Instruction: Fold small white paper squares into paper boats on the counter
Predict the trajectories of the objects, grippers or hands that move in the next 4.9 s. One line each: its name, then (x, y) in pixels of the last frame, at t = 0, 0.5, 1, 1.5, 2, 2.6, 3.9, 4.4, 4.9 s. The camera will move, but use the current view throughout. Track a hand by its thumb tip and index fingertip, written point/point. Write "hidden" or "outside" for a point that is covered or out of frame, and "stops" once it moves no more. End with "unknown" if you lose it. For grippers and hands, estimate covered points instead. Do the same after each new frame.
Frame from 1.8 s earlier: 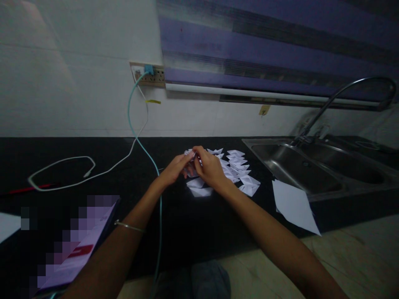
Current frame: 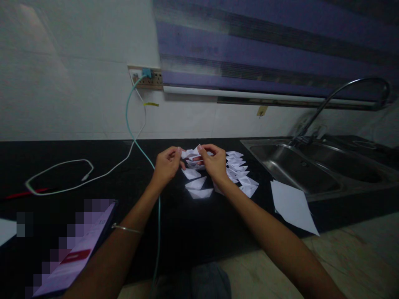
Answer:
left hand: (184, 149)/(186, 154) (194, 157)/(186, 156) (189, 155)/(181, 153) (190, 156)/(180, 152) (190, 154)/(187, 169) (186, 151)/(185, 162) (186, 154)/(183, 160) (191, 156)/(187, 154) (197, 163)/(193, 165)
right hand: (198, 146)/(197, 149) (200, 144)/(200, 148) (190, 152)/(191, 153) (190, 153)/(193, 151) (189, 156)/(191, 151) (190, 158)/(190, 151) (189, 160)/(189, 149) (191, 155)/(191, 145) (196, 166)/(193, 162)

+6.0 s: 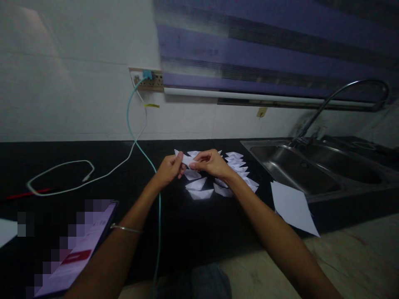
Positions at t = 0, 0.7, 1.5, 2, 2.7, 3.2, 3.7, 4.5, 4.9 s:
white paper boat: (186, 159) (185, 160) (185, 161) (190, 167) (186, 150) hidden hidden hidden hidden
white paper sheet: (293, 208) (293, 208) (293, 208) (293, 208) (293, 208) (293, 208) (289, 205) (284, 202) (286, 203)
left hand: (185, 152)/(183, 171) (179, 149)/(178, 171) (189, 160)/(187, 169) (196, 167)/(192, 175) (171, 149)/(172, 165) (168, 149)/(172, 162) (169, 149)/(172, 162) (178, 153)/(180, 165) (177, 154)/(181, 165)
right hand: (190, 167)/(192, 165) (188, 166)/(190, 165) (189, 164)/(189, 165) (194, 170)/(194, 171) (189, 152)/(190, 156) (178, 156)/(181, 156) (177, 158)/(180, 157) (284, 221)/(276, 208) (292, 211)/(283, 205)

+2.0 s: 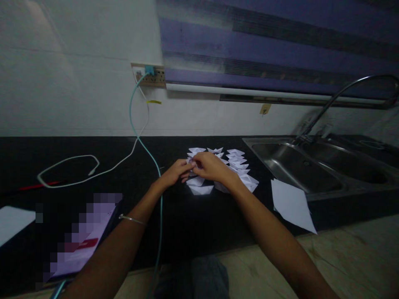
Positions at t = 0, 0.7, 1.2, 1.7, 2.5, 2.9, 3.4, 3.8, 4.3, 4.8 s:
white paper boat: (191, 164) (188, 146) hidden hidden hidden hidden hidden hidden hidden hidden
white paper sheet: (292, 204) (292, 204) (292, 204) (288, 202) (282, 199) (285, 201) (215, 144) (182, 142) (189, 157) (187, 157)
left hand: (197, 164)/(193, 171) (173, 145)/(173, 161) (170, 145)/(173, 158) (170, 145)/(173, 158) (179, 150)/(181, 161) (179, 150)/(182, 161) (180, 148)/(185, 157) (187, 151)/(179, 144) (197, 160)/(192, 149) (196, 159)/(190, 152)
right hand: (195, 167)/(195, 168) (191, 149)/(191, 152) (180, 152)/(183, 152) (179, 154)/(181, 153) (282, 218)/(275, 205) (291, 208)/(282, 203) (243, 138)/(240, 137) (198, 142)/(197, 144) (197, 148)/(197, 142) (195, 148)/(200, 142)

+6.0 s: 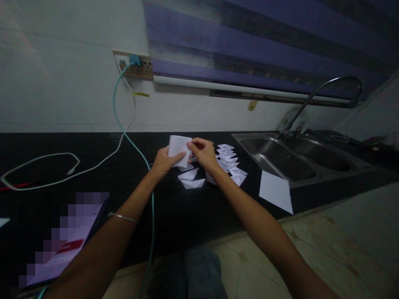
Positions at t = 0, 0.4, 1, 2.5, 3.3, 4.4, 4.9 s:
white paper sheet: (180, 150) (189, 141) (193, 136) (179, 158) (180, 151) (181, 154) (179, 155)
left hand: (187, 153)/(184, 149) (188, 154)/(187, 151) (182, 149)/(181, 151) (172, 142)/(171, 161) (176, 152)/(178, 145) (165, 143)/(174, 141) (179, 149)/(181, 156)
right hand: (186, 143)/(188, 147) (199, 134)/(198, 140) (193, 139)/(192, 143) (181, 160)/(182, 163) (183, 153)/(185, 158) (189, 149)/(186, 147) (190, 151)/(185, 150)

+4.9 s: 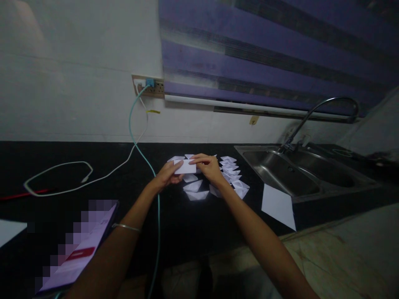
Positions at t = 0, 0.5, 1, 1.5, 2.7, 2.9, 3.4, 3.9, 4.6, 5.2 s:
white paper sheet: (185, 167) (185, 168) (185, 168) (189, 173) (188, 175) (187, 175) (186, 167) (176, 161) (182, 165) (183, 164)
left hand: (186, 162)/(187, 169) (186, 162)/(183, 173) (188, 165)/(185, 172) (192, 169)/(188, 178) (184, 166)/(184, 176) (183, 167)/(180, 178) (183, 163)/(182, 172) (178, 156)/(176, 159) (183, 156)/(185, 161) (180, 155)/(187, 163)
right hand: (195, 163)/(191, 163) (196, 164)/(190, 163) (196, 167)/(190, 166) (190, 167)/(189, 165) (191, 170)/(191, 170) (191, 170)/(191, 169) (190, 163)/(191, 163) (180, 168)/(182, 167) (187, 164)/(184, 157) (189, 163)/(190, 161)

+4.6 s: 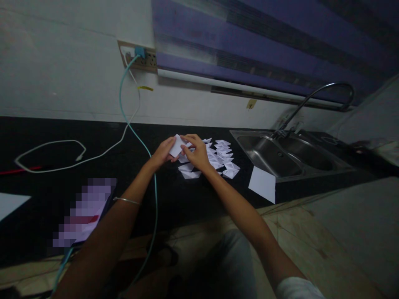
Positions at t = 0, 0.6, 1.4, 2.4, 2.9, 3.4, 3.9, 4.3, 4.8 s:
left hand: (178, 137)/(180, 142) (175, 136)/(182, 144) (176, 134)/(181, 142) (183, 145)/(181, 143) (186, 149)/(185, 147) (185, 153)/(185, 146) (183, 150)/(186, 148) (181, 146)/(183, 150) (179, 145)/(181, 142)
right hand: (182, 146)/(179, 138) (184, 145)/(185, 142) (186, 145)/(186, 143) (186, 144)/(185, 144) (185, 146)/(189, 154) (183, 152)/(185, 159) (185, 152)/(188, 160) (185, 149)/(188, 156) (187, 143)/(184, 142)

